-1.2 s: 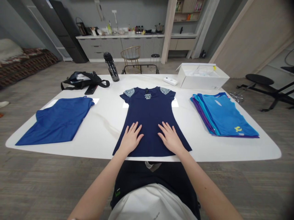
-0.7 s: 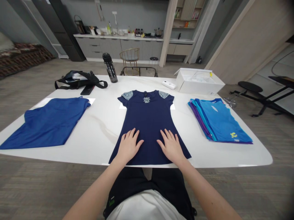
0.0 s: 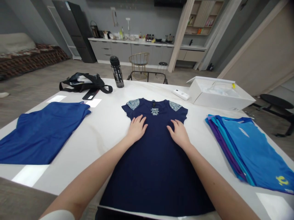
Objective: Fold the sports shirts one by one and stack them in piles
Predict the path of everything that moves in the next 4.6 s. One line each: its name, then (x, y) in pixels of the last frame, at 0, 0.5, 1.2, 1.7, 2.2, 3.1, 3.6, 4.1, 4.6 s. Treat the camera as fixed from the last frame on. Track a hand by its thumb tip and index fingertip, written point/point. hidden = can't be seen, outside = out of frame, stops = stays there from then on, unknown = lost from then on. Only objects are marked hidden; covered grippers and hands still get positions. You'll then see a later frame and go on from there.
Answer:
navy sports shirt with patterned shoulders: (156, 150) (156, 150) (156, 150) (156, 150) (157, 140) (155, 133) (149, 137) (152, 141) (154, 146)
left hand: (145, 124)/(145, 117) (127, 106)/(127, 104) (151, 107)/(148, 102) (157, 115)/(156, 107) (187, 134)/(186, 130) (180, 120)/(184, 112) (163, 120)/(159, 109) (160, 119)/(156, 110) (164, 125)/(165, 122)
right hand: (169, 125)/(172, 120) (177, 111)/(182, 108) (165, 107)/(168, 104) (175, 112)/(177, 107) (182, 110)/(185, 111) (178, 98)/(179, 98) (152, 101)/(153, 100) (158, 106)/(156, 104) (164, 123)/(161, 122)

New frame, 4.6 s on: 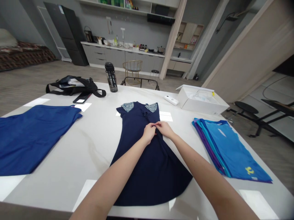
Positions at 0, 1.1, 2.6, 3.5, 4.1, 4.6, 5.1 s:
navy sports shirt with patterned shoulders: (147, 148) (142, 150) (138, 147) (138, 145) (140, 144) (140, 149) (139, 143)
left hand: (156, 127)/(157, 124) (158, 140)/(156, 126) (147, 205)/(151, 195) (147, 207)/(156, 201) (133, 159)/(137, 152) (122, 110)/(117, 106) (134, 103)/(134, 103)
right hand: (156, 126)/(153, 125) (159, 198)/(151, 182) (171, 217)/(165, 208) (174, 211)/(168, 207) (153, 179)/(149, 177) (131, 133)/(130, 136) (134, 100)/(132, 105)

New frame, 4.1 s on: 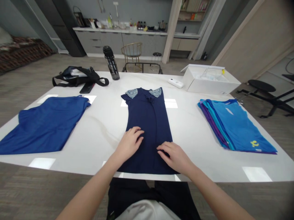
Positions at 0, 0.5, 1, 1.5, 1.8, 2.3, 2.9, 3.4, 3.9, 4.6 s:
navy sports shirt with patterned shoulders: (147, 126) (147, 131) (146, 125) (151, 125) (153, 126) (154, 127) (154, 130) (154, 132) (153, 127) (155, 131)
left hand: (141, 137)/(145, 132) (127, 96)/(121, 93) (137, 88)/(138, 88) (143, 99)/(145, 93) (150, 99)/(151, 96) (149, 104)/(150, 99) (141, 117)/(143, 112) (140, 133)/(142, 129) (140, 155)/(146, 145) (155, 175)/(163, 168)
right hand: (160, 151)/(157, 150) (137, 116)/(136, 119) (137, 84)/(135, 90) (150, 85)/(149, 86) (155, 87)/(153, 89) (153, 93)/(154, 89) (150, 106)/(147, 107) (147, 116)/(142, 117) (143, 129)/(145, 131) (152, 156)/(156, 149)

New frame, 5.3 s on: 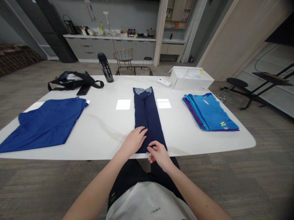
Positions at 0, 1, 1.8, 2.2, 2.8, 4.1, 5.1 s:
navy sports shirt with patterned shoulders: (148, 119) (147, 119) (148, 121) (148, 123) (148, 120) (146, 104) (146, 104)
left hand: (145, 136)/(148, 130) (148, 149)/(151, 144) (150, 158)/(149, 155) (146, 157)/(152, 155) (141, 146)/(149, 145) (140, 88)/(140, 87) (144, 93)/(146, 90)
right hand: (147, 146)/(150, 146) (155, 151)/(150, 149) (154, 159)/(152, 155) (157, 155)/(153, 156) (160, 143)/(150, 144) (148, 89)/(147, 88) (148, 92)/(146, 90)

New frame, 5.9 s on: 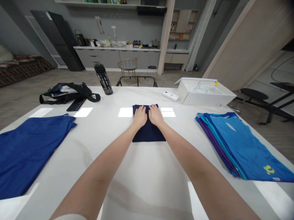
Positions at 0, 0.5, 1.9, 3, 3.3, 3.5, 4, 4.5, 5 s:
left hand: (146, 113)/(146, 108) (146, 110)/(144, 106) (147, 133)/(149, 125) (140, 161)/(139, 146) (140, 161)/(139, 148) (140, 160)/(141, 151) (135, 146)/(134, 144) (134, 147)/(135, 145) (132, 151)/(135, 146)
right hand: (149, 111)/(149, 107) (151, 109)/(154, 104) (152, 132)/(150, 128) (161, 161)/(161, 147) (163, 159)/(161, 149) (163, 160)/(161, 148) (167, 148)/(166, 144) (166, 146)/(164, 146) (166, 149)/(162, 146)

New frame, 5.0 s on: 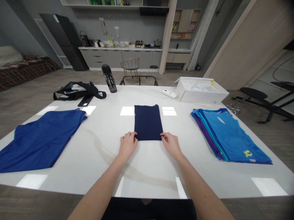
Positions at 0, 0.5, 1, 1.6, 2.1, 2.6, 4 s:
navy sports shirt with patterned shoulders: (148, 123) (148, 123) (148, 122) (151, 119) (201, 159) hidden (236, 133)
left hand: (134, 138)/(137, 135) (144, 118)/(144, 113) (140, 108)/(135, 107) (143, 104)/(142, 101) (164, 105)/(162, 103) outside/(293, 142) (213, 113)/(208, 107)
right hand: (163, 137)/(160, 135) (162, 136)/(160, 134) (156, 110)/(160, 110) (158, 105)/(159, 102) (204, 109)/(196, 105) outside (228, 113)/(229, 110)

